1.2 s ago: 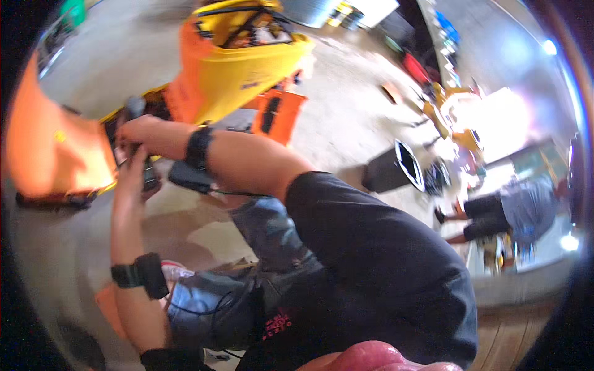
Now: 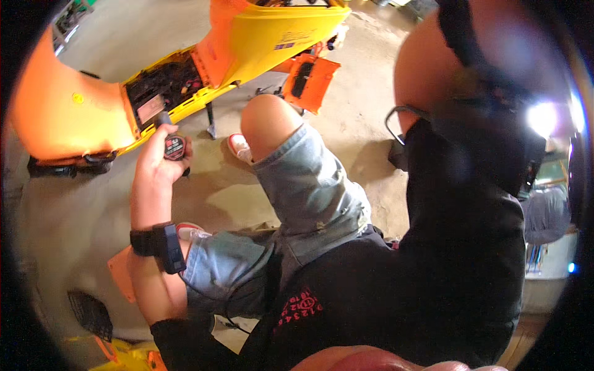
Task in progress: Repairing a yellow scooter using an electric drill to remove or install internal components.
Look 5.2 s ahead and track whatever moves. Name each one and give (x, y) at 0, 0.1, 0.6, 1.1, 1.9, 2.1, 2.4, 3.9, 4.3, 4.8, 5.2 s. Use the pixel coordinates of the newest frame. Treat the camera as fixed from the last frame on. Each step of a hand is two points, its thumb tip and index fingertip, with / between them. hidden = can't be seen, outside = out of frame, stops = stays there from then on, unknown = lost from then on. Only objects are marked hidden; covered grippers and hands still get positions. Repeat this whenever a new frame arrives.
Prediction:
black and gray cordless drill: (172, 142) (185, 134) (171, 144) (172, 129) (160, 116) (150, 98) (144, 110) (136, 114) (129, 114) (128, 96) (132, 87)
left hand: (173, 125)/(173, 132) (183, 119)/(181, 126) (175, 126)/(175, 132) (177, 114)/(176, 122) (195, 130)/(168, 132) (184, 123)/(162, 118) (178, 135)/(169, 128) (130, 133)/(115, 118) (132, 119)/(120, 107) (134, 122)/(118, 126) (135, 123)/(132, 125)

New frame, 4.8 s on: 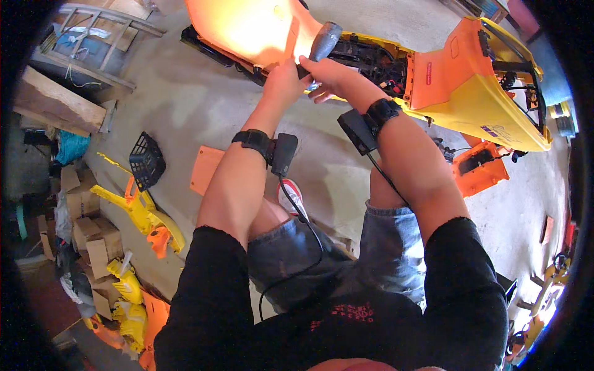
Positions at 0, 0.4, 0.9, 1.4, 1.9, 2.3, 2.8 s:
black and gray cordless drill: (320, 50) (328, 44) (312, 76) (314, 66) (315, 80) (308, 45) (308, 58)
left hand: (312, 78)/(293, 69) (313, 80)/(308, 78) (312, 94)/(298, 77) (340, 96)/(333, 106) (313, 99)/(307, 74) (309, 78)/(294, 61) (293, 62)/(286, 40)
right hand: (298, 58)/(302, 80) (323, 77)/(328, 79) (333, 68)/(325, 61) (310, 80)/(316, 76) (330, 84)/(315, 75) (298, 57)/(313, 67) (324, 81)/(327, 78)

